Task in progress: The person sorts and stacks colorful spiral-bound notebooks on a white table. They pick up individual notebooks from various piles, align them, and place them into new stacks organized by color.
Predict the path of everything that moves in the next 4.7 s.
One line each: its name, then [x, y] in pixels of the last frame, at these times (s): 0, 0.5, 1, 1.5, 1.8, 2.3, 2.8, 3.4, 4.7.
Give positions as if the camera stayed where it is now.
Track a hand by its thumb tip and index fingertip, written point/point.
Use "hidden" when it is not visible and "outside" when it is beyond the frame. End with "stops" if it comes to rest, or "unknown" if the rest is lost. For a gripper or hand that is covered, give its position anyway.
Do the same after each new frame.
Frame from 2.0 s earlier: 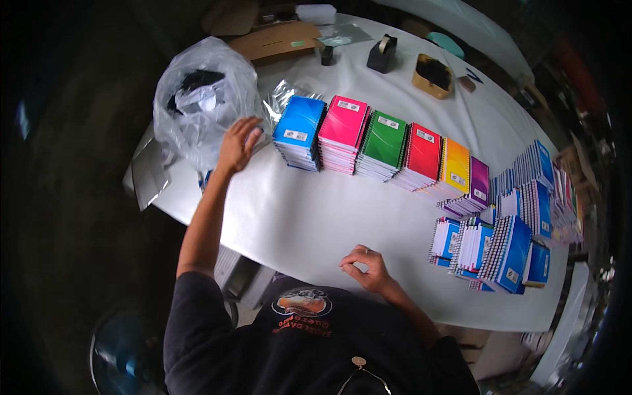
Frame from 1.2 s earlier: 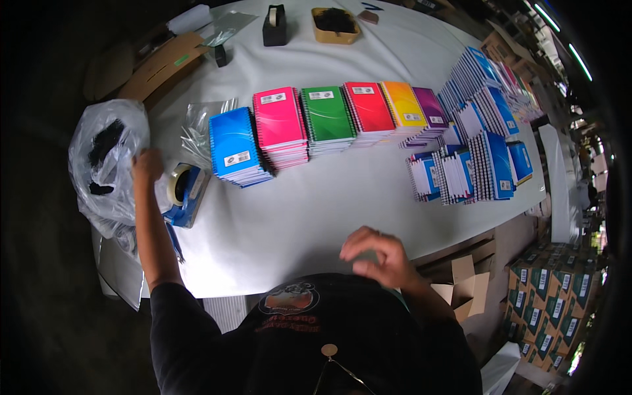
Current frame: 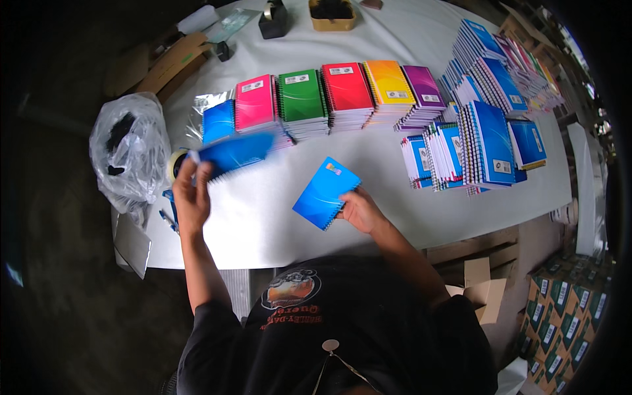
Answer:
bundle of assorted spiral notebooks: [326, 193] [353, 184] [353, 196] [349, 201] [357, 194] [361, 192] [370, 204] [377, 196] [363, 197]
left hand: [214, 167]/[216, 159] [233, 132]/[224, 115] [236, 133]/[236, 120] [302, 117]/[309, 94] [311, 171]/[333, 159] [339, 205]/[358, 194] [348, 162]/[358, 164] [357, 104]/[356, 114] [350, 220]/[351, 192]
right hand: [341, 191]/[330, 180] [349, 195]/[345, 177] [365, 183]/[349, 180] [354, 203]/[346, 183] [366, 185]/[359, 175] [384, 179]/[366, 170] [394, 180]/[373, 172] [393, 193]/[386, 181] [359, 213]/[371, 184]

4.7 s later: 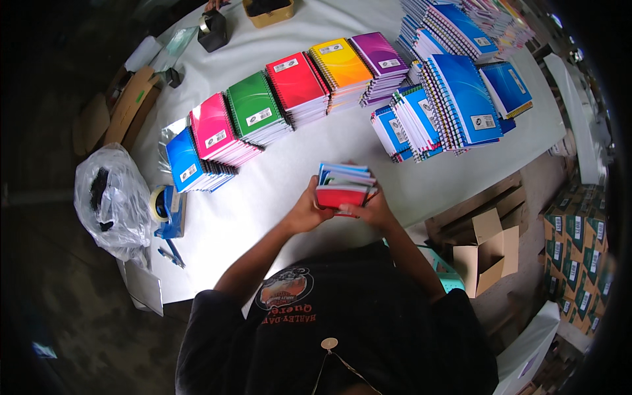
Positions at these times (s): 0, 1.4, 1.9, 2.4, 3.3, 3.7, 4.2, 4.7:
bundle of assorted spiral notebooks: [344, 186] [316, 215] [331, 214] [335, 192] [351, 190] [311, 212] [323, 227] [317, 202]
left hand: [337, 212]/[331, 184] [316, 231]/[300, 184] [330, 221]/[322, 196] [221, 150]/[218, 130] [301, 77]/[307, 84] [312, 242]/[284, 201] [323, 247]/[306, 202] [319, 224]/[319, 204]
right hand: [342, 204]/[348, 171] [322, 231]/[333, 188] [329, 221]/[333, 191] [341, 190]/[336, 179] [362, 191]/[357, 176] [318, 243]/[326, 196] [329, 245]/[332, 204] [322, 228]/[334, 189]

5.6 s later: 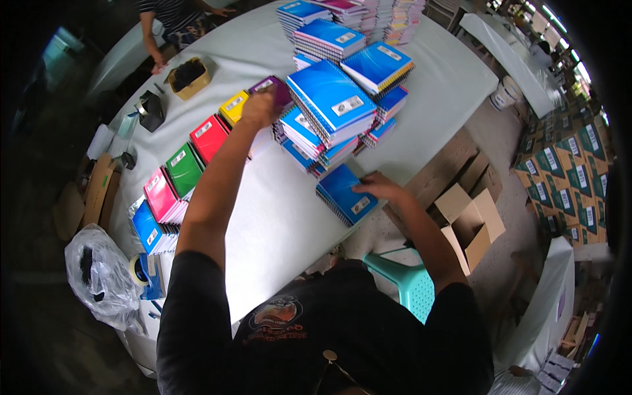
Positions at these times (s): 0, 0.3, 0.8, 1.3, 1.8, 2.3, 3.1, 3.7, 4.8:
bundle of assorted spiral notebooks: hidden hidden [245, 69] [258, 208] [278, 213] [271, 217] [280, 212] [267, 217] [257, 231]
left hand: [281, 112]/[273, 91] [284, 106]/[279, 102] [230, 67]/[225, 63] [254, 228]/[261, 207] [235, 119]/[230, 116] [258, 246]/[266, 228] [224, 189]/[230, 180] [195, 189]/[189, 173] [172, 211]/[168, 200]
right hand: [353, 191]/[354, 187] [371, 198]/[378, 182] [282, 234]/[267, 215] [264, 198]/[255, 195] [284, 210]/[277, 199] [283, 197]/[268, 205] [292, 186]/[274, 191] [274, 203]/[264, 201] [261, 217]/[252, 220]

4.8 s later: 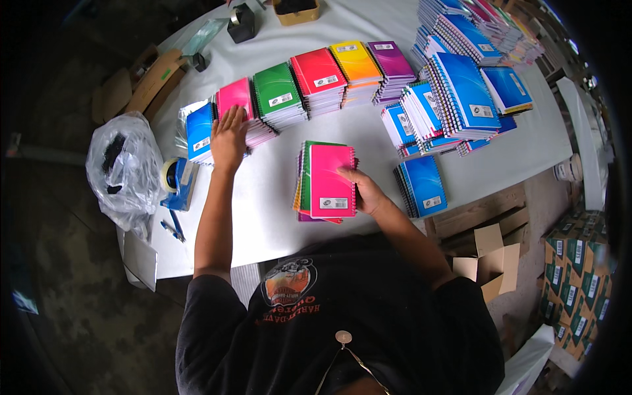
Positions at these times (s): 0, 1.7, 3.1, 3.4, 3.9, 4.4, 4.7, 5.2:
bundle of assorted spiral notebooks: [327, 181] [348, 165] [328, 207] [330, 209] [381, 205] [433, 180] stops
blue spiral notebook: hidden hidden [257, 182] [257, 182] [257, 182] [257, 182] [257, 182] [171, 119]
left hand: [241, 125]/[240, 112] [337, 194]/[345, 178] [315, 216]/[280, 148] [325, 223]/[324, 178] [357, 218]/[366, 187] [425, 171]/[400, 152] [304, 165]/[282, 140] [194, 129]/[177, 116]
right hand: [340, 170]/[324, 168] [368, 160]/[351, 158] [336, 216]/[347, 180] [323, 229]/[345, 192] [359, 220]/[388, 196] [429, 201]/[423, 196] [381, 240]/[376, 227] [307, 172]/[319, 140]

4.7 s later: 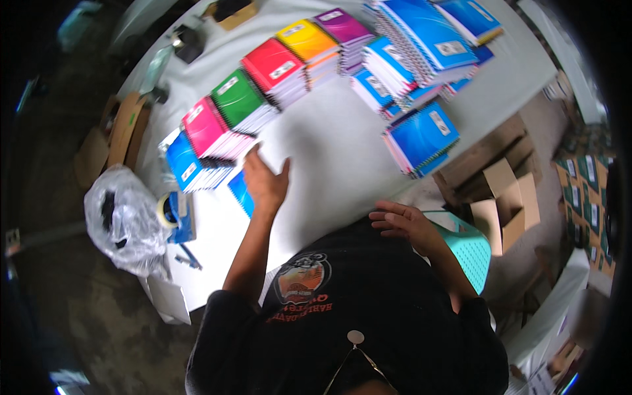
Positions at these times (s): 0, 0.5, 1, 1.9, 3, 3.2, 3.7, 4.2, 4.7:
bundle of assorted spiral notebooks: hidden hidden hidden [318, 146] [334, 157] [336, 171] [335, 159] [325, 151] [329, 157]
blue spiral notebook: [242, 193] [145, 166] [179, 162] stops
left hand: [288, 160]/[258, 145] [169, 166]/[150, 160] [343, 42]/[335, 25] [327, 64]/[317, 40] [288, 109]/[293, 87] [341, 181]/[354, 180] [304, 49]/[303, 43] [284, 124]/[256, 105] [288, 145]/[305, 126]
right hand: [387, 212]/[379, 200] [290, 169]/[292, 132] [310, 174]/[306, 155] [325, 138]/[312, 135] [342, 148]/[330, 144] [349, 144]/[322, 152] [337, 157]/[330, 145] [330, 150]/[323, 137] [358, 124]/[327, 128]

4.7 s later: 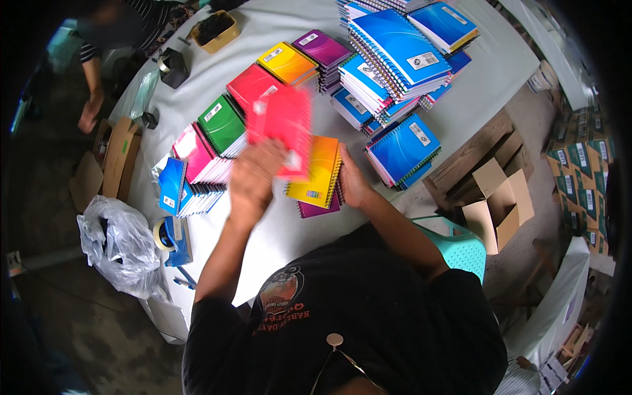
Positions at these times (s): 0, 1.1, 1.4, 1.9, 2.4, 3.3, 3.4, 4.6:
bundle of assorted spiral notebooks: [316, 176] [304, 189] [308, 203] [302, 180] [303, 179] [307, 193] [311, 197] [308, 175]
green spiral notebook: hidden hidden [224, 124] [224, 124] [224, 124] [224, 124] [224, 124] [236, 117]
left hand: [274, 167]/[289, 149] [233, 143]/[220, 124] [270, 182]/[278, 170] [195, 171]/[190, 159] [211, 161]/[201, 146] [315, 210]/[290, 178] [319, 209]/[300, 183] [249, 147]/[240, 136]
right hand: [342, 142]/[312, 147] [307, 186]/[297, 173] [329, 152]/[298, 179] [315, 164]/[300, 165] [311, 177]/[302, 166] [311, 214]/[311, 177] [311, 216]/[312, 179] [314, 172]/[311, 161]

